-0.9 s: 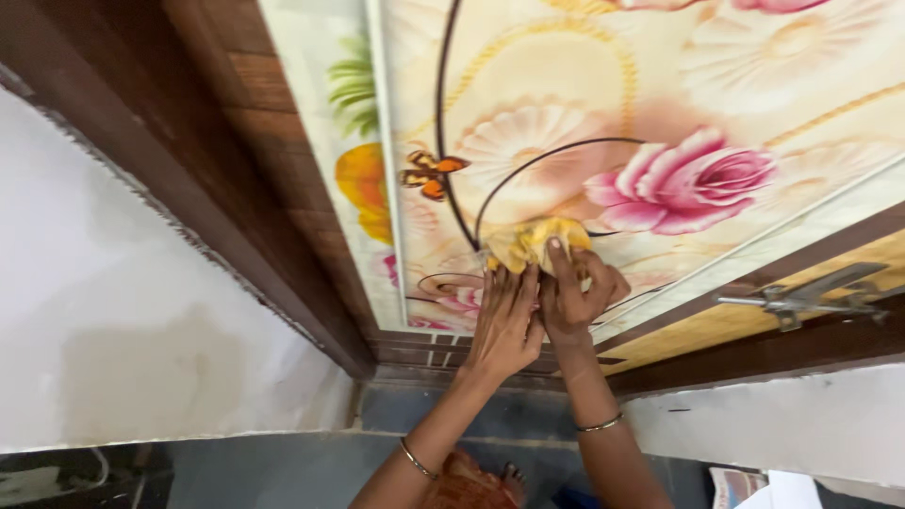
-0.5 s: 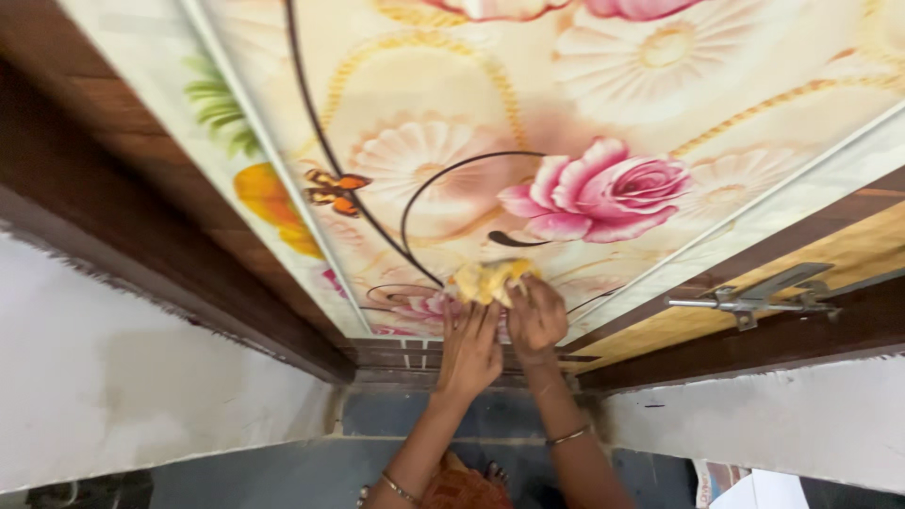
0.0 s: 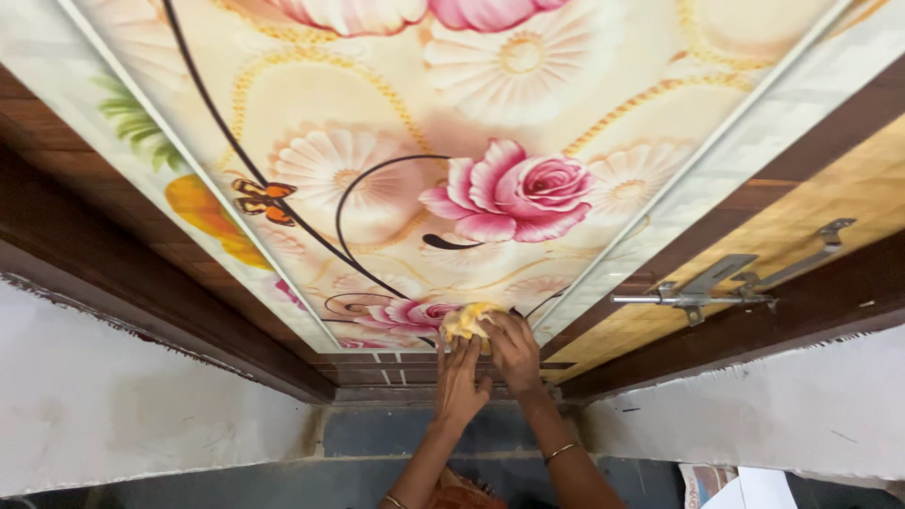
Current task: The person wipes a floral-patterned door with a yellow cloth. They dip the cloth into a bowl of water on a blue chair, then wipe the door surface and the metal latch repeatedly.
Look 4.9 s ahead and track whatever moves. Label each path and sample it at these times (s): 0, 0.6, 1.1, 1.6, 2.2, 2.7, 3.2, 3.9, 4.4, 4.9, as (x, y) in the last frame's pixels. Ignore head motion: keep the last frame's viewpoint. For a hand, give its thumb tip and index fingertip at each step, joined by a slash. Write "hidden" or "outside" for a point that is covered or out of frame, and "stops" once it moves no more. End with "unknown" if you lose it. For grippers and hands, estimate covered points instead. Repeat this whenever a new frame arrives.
yellow cloth: (471, 321) (520, 301) (547, 344) (618, 392) (587, 331) (670, 191) (636, 249) (724, 220) (601, 209) (790, 199)
left hand: (486, 377)/(477, 333) (526, 355)/(527, 320) (556, 373)/(558, 347) (620, 396)/(585, 315) (587, 332)/(589, 315) (603, 319)/(588, 266) (516, 238)/(446, 200) (519, 233)/(456, 211) stops
right hand: (494, 333)/(485, 317) (551, 309)/(543, 300) (569, 356)/(572, 333) (607, 350)/(623, 357) (609, 358)/(617, 316) (631, 222)/(662, 206) (604, 276)/(629, 234) (676, 235)/(758, 213) (579, 233)/(614, 209) (728, 206)/(827, 201)

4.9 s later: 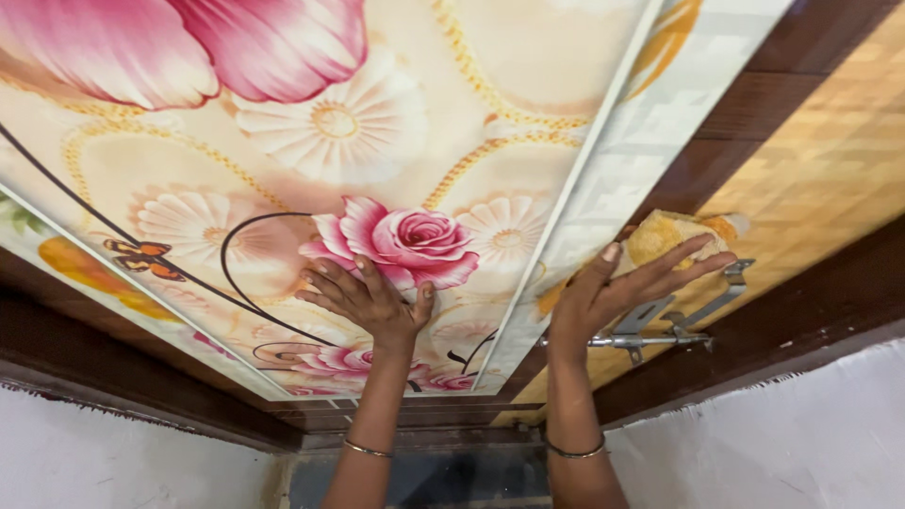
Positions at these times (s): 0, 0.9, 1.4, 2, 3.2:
yellow cloth: (665, 245) (521, 262) (345, 247) (246, 294) outside
left hand: (428, 277)/(360, 259) (416, 279)/(370, 251) (267, 307)/(243, 269) (172, 340)/(147, 298) outside
right hand: (610, 251)/(699, 246) (480, 279)/(542, 254) (301, 277)/(354, 240) (241, 313)/(230, 287) outside

